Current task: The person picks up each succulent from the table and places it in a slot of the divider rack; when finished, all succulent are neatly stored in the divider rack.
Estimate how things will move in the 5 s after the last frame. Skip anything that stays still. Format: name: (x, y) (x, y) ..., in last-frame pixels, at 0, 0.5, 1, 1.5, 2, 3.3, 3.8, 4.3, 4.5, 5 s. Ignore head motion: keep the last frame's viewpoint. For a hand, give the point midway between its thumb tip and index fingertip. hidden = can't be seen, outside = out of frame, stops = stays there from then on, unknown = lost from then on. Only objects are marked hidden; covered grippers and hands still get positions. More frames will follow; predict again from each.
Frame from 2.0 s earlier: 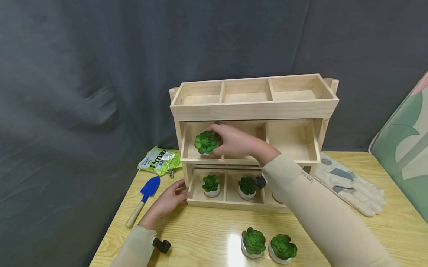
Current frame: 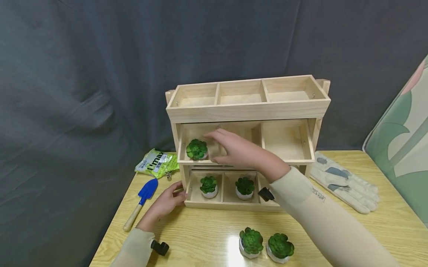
green succulent in white pot: (280, 248) (280, 248) (280, 248) (280, 248) (280, 248) (280, 247) (281, 247) (281, 244) (281, 241) (279, 225)

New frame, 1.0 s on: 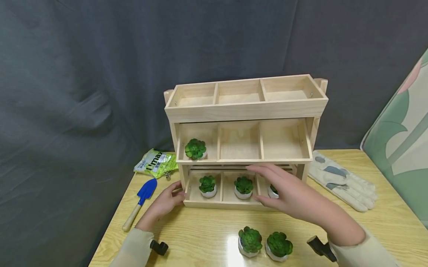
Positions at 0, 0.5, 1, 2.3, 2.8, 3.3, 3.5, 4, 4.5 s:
green succulent in white pot: (279, 246) (279, 246) (279, 246) (279, 245) (279, 245) (279, 242) (280, 240) (278, 224) (269, 202)
right hand: (254, 183) (276, 201) (285, 220) (281, 244) (281, 246) (282, 244) (282, 241) (280, 226) (272, 204)

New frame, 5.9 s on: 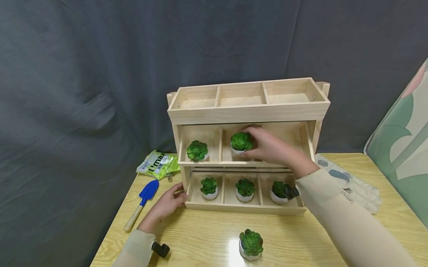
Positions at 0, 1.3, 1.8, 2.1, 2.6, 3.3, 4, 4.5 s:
green succulent in white pot: (241, 143) (238, 146) (237, 151) stops
right hand: (245, 144) (248, 140) (253, 142) (254, 148) (257, 172) (252, 214) (254, 235) (251, 243)

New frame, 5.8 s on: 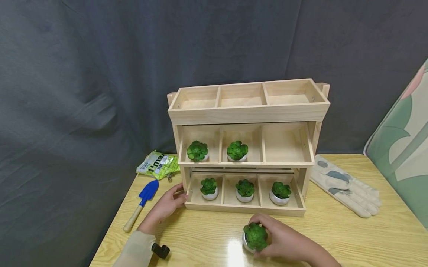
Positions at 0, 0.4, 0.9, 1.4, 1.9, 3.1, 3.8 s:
green succulent in white pot: (255, 238) (261, 221) (275, 187) (282, 157) (282, 139) (277, 142) (278, 151)
right hand: (255, 242) (261, 224) (275, 190) (285, 160) (283, 141) (282, 141) (294, 146)

